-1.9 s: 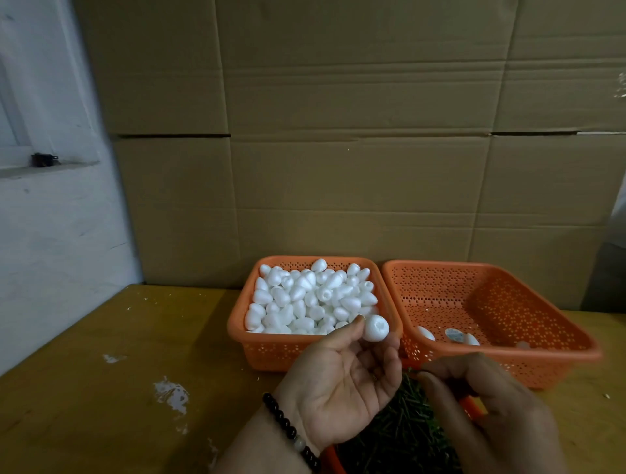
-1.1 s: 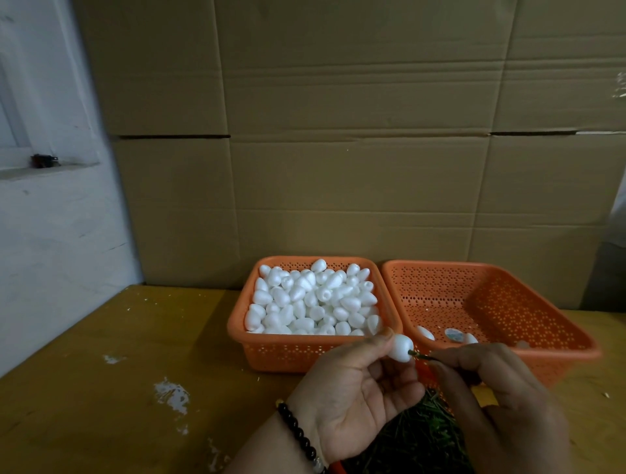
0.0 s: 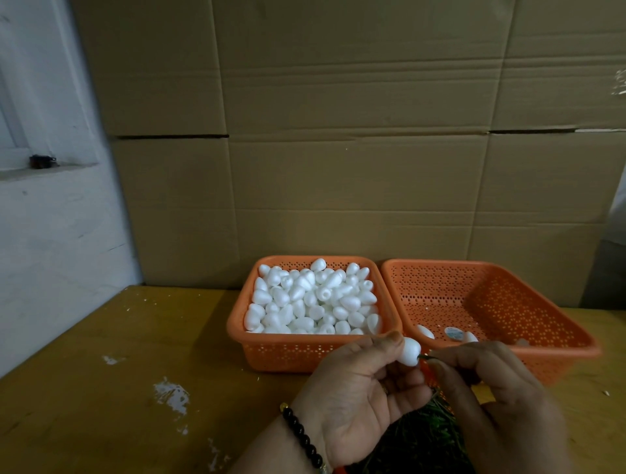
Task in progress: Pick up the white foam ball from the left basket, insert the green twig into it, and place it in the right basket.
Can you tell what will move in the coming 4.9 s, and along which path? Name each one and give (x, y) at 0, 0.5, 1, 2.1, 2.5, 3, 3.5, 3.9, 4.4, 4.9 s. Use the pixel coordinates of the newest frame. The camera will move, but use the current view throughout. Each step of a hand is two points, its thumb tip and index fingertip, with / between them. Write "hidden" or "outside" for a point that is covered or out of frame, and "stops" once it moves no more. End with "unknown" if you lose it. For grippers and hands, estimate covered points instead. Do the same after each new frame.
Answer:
white foam ball: (409, 352) (401, 342) (391, 334) (392, 327) (408, 355) (446, 316) hidden hidden hidden hidden
green twig: (426, 357) (420, 346) (414, 339) (404, 315) (430, 357) hidden hidden hidden hidden hidden
left hand: (411, 343)/(423, 353) (405, 342)/(411, 338) (395, 354)/(401, 321) (387, 326)/(406, 319) (423, 351)/(407, 340) (386, 338)/(383, 332) (347, 314)/(350, 308) (341, 303)/(346, 281) (353, 301)/(345, 292) (353, 304)/(352, 286)
right hand: (434, 367)/(426, 363) (416, 368)/(432, 349) (417, 380)/(428, 350) (402, 375)/(425, 302) (406, 380)/(395, 346) (440, 326)/(445, 312) (385, 427)/(371, 377) (376, 458)/(357, 410) (367, 445)/(363, 409) (370, 442)/(367, 412)

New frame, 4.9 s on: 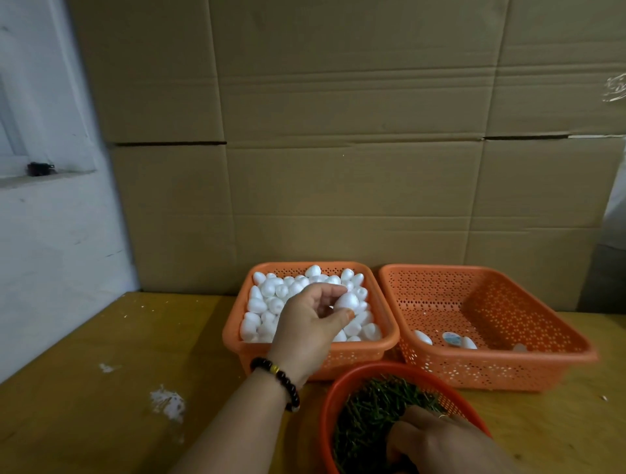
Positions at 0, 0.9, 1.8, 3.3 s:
white foam ball: (346, 303) (362, 319) (361, 314) (357, 312)
left hand: (350, 310)/(349, 292) (361, 325)/(372, 303) (360, 320)/(367, 304) (350, 309)/(375, 306)
right hand: (367, 450)/(365, 419) (373, 451)/(372, 429) (372, 453)/(373, 429) unknown

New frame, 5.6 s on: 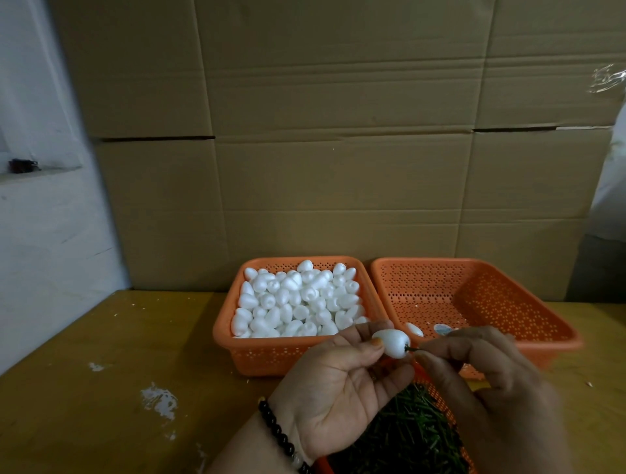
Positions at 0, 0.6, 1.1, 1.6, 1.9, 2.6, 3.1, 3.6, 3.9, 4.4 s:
white foam ball: (391, 343) (394, 343) (390, 339) (378, 323) (372, 314) (372, 317) (389, 339) (400, 353) (403, 353) (414, 345)
green twig: (412, 349) (414, 348) (415, 344) (401, 330) (387, 303) (384, 302) (416, 342) (423, 363) (420, 369) (403, 369)
left hand: (389, 356)/(402, 337) (391, 357)/(406, 339) (387, 347)/(398, 327) (376, 324)/(384, 304) (365, 310)/(387, 310) (372, 320)/(384, 316) (397, 357)/(382, 311) (400, 369)/(399, 311) (393, 365)/(393, 305) (396, 344)/(383, 307)
right hand: (411, 338)/(408, 333) (419, 356)/(419, 354) (410, 369)/(417, 335) (403, 385)/(413, 327) (402, 386)/(412, 330) (401, 385)/(412, 332) (396, 376)/(414, 317) (398, 385)/(400, 339) (394, 379)/(400, 346) (411, 372)/(399, 344)

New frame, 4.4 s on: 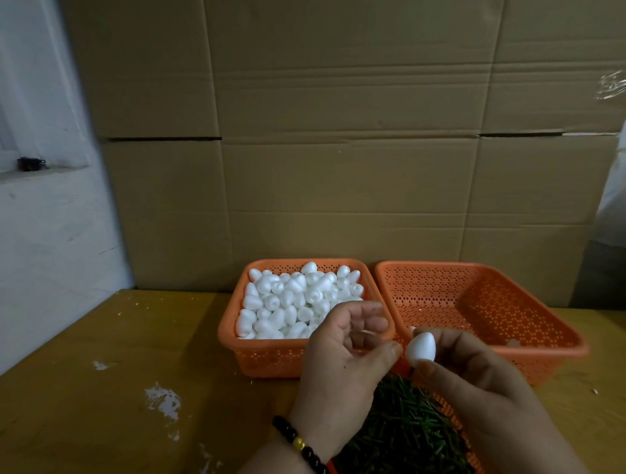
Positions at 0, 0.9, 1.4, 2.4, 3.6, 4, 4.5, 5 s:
left hand: (404, 348)/(390, 310) (319, 325)/(325, 302) (358, 312)/(365, 291) (370, 319)/(369, 314) (348, 312)/(375, 315) (360, 325)/(382, 318) (365, 333)/(376, 314) (363, 334)/(375, 312)
right hand: (418, 376)/(407, 348) (452, 328)/(453, 292) (388, 441)/(365, 405) (374, 450)/(356, 409) (376, 471)/(364, 465) outside outside outside

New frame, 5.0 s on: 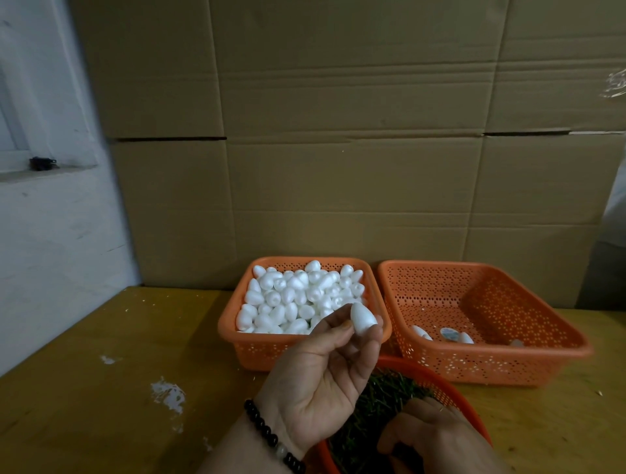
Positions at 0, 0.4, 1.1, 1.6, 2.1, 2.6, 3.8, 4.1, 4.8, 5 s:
white foam ball: (363, 319) (368, 324) (376, 335) (380, 342) (384, 337) (378, 341) (397, 356) stops
left hand: (363, 331)/(375, 310) (369, 335)/(379, 313) (377, 344)/(373, 332) (386, 350)/(393, 322) (382, 339)/(390, 324) (376, 338)/(392, 321) (398, 363)/(409, 343) (400, 364)/(411, 343) (404, 367)/(414, 347) (402, 368)/(416, 348)
right hand: outside/(379, 470) outside/(372, 459) outside/(376, 461) (407, 406)/(385, 368) (404, 394)/(421, 382) (425, 388)/(412, 371) (431, 379)/(427, 372) (426, 377)/(428, 372) (434, 379)/(428, 373) (433, 377)/(425, 372)

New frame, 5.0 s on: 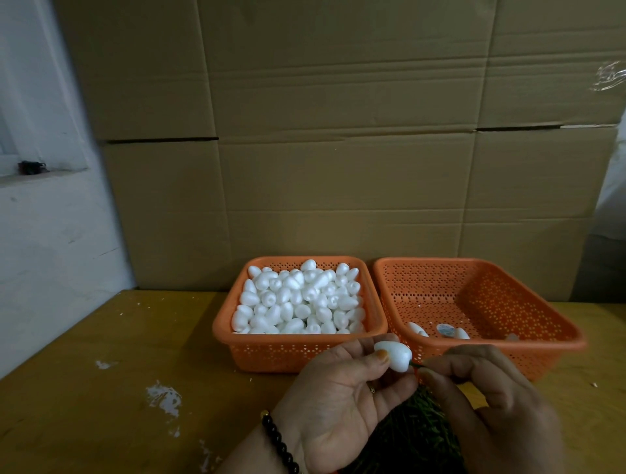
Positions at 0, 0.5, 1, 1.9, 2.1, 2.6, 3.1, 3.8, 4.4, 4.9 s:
white foam ball: (394, 356) (382, 341) (368, 337) (367, 335) (373, 342) (393, 368) (404, 366) hidden hidden hidden
green twig: (417, 365) (396, 341) (377, 319) (382, 322) (392, 333) (414, 371) hidden hidden hidden hidden
left hand: (397, 365)/(410, 345) (384, 345)/(398, 326) (370, 332)/(384, 322) (366, 328)/(383, 331) (368, 332)/(381, 335) (386, 340)/(403, 365) (379, 325)/(390, 348) (367, 350)/(372, 353) (319, 305)/(331, 287) (328, 309)/(333, 299)
right hand: (427, 374)/(420, 369) (416, 383)/(420, 345) (405, 404)/(410, 369) (406, 402)/(408, 374) (410, 397)/(412, 362) (408, 397)/(403, 364) (403, 396)/(408, 360) (447, 357)/(435, 323) (376, 431)/(351, 405) (374, 442)/(353, 399)

